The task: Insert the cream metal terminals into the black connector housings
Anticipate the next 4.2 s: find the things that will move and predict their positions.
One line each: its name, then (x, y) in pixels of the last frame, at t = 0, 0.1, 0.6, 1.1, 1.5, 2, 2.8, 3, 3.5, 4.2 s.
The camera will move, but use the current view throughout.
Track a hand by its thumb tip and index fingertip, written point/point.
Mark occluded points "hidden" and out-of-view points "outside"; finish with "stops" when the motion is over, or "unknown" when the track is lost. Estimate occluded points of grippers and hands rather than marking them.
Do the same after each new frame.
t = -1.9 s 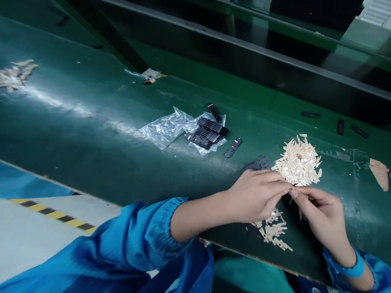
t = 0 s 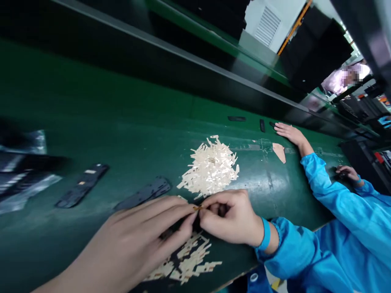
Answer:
left hand: (184, 219)/(191, 222) (184, 219)/(192, 221) (183, 226)/(194, 225) (187, 214)/(195, 203) (192, 218)/(201, 200) (187, 225)/(194, 224) (194, 221)/(197, 215) (196, 215)/(195, 220) (200, 218)/(195, 226) (161, 190)/(155, 198)
right hand: (199, 214)/(192, 217) (198, 216)/(192, 220) (211, 197)/(220, 210) (202, 220)/(202, 222) (202, 203)/(204, 209) (198, 215)/(202, 210) (203, 212)/(211, 216) (201, 215)/(208, 216) (199, 219)/(207, 220) (202, 211)/(210, 212)

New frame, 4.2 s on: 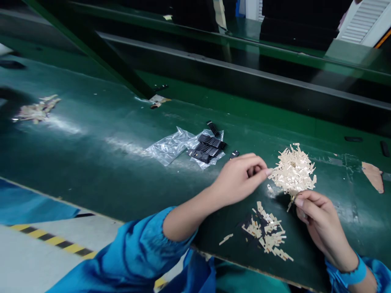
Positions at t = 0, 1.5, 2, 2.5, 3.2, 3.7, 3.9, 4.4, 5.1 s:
left hand: (271, 173)/(265, 177) (280, 208)/(292, 183) (280, 209)/(293, 184) (280, 210)/(294, 186) (280, 209)/(292, 185) stops

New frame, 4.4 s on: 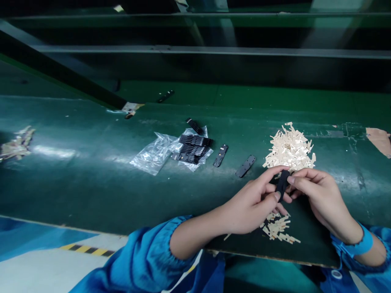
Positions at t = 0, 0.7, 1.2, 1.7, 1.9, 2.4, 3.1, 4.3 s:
right hand: (287, 179)/(289, 183) (285, 184)/(288, 187) (284, 182)/(288, 188) (283, 185)/(288, 189) (281, 187)/(288, 191) (287, 183)/(292, 197) (281, 189)/(287, 199) (294, 178)/(300, 184)

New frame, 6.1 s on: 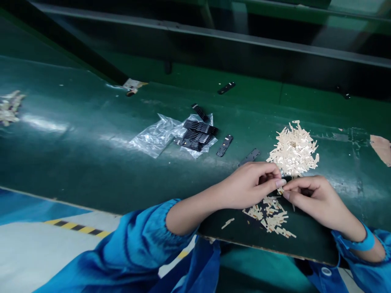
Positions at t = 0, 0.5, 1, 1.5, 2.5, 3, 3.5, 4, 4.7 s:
small cream and black terminal strip: (282, 189) (286, 181) (288, 183) (286, 180) (289, 183) (289, 187) (286, 195) (295, 181) (286, 184)
left hand: (285, 182)/(280, 187) (282, 181)/(288, 185) (278, 180)/(279, 178) (280, 181)/(284, 183) (282, 184)/(287, 186) (282, 187)/(286, 183) (278, 197)/(289, 194) (290, 190)/(291, 185) (281, 191)/(281, 195)
right hand: (283, 193)/(282, 201) (289, 185)/(284, 188) (293, 188)/(291, 195) (293, 182)/(293, 182) (299, 177)/(296, 185) (293, 187)/(294, 188) (293, 196)/(290, 192) (297, 184)/(300, 188) (288, 188)/(289, 187)

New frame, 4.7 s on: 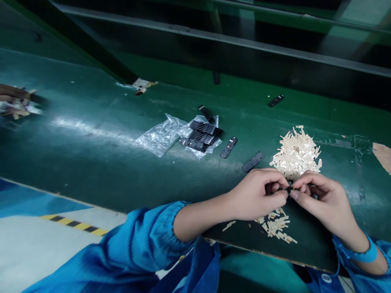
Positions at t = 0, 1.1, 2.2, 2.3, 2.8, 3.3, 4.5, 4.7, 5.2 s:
small cream and black terminal strip: (290, 189) (298, 189) (295, 189) (295, 188) (296, 185) (295, 185) (294, 187) (294, 187) hidden
flat black connector housing: (252, 161) (252, 161) (256, 145) (254, 145) (287, 178) (290, 186) stops
left hand: (285, 195)/(285, 199) (298, 189)/(274, 193) (252, 148)/(250, 152) (252, 149)/(251, 152) (285, 187)/(289, 162) (286, 197)/(294, 172) stops
right hand: (291, 192)/(292, 192) (292, 194)/(295, 197) (295, 187)/(296, 191) (295, 187)/(296, 191) (298, 179)/(298, 181) (298, 182)/(299, 184) (297, 183)/(297, 187) stops

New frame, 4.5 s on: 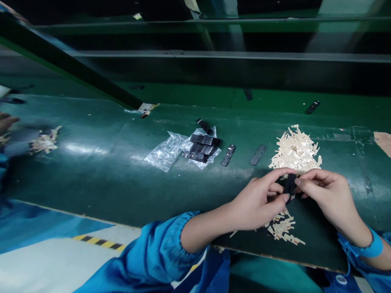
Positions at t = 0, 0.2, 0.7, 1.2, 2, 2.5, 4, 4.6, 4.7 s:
flat black connector housing: (289, 186) (289, 186) (288, 186) (289, 186) (289, 185) (290, 190) (292, 192) (281, 198) (283, 183)
left hand: (287, 201)/(295, 173) (288, 200)/(296, 172) (287, 200)/(294, 172) (288, 201)/(294, 172) (288, 199)/(292, 171) (290, 200)/(298, 173) (289, 199)/(296, 164) (280, 198)/(293, 163) (271, 175)/(278, 151)
right hand: (296, 182)/(297, 186) (295, 182)/(297, 185) (294, 183)/(297, 185) (293, 188)/(299, 193) (292, 187)/(298, 189) (293, 187)/(304, 200) (306, 182)/(312, 188) (290, 206)/(279, 196) (292, 180)/(286, 172)

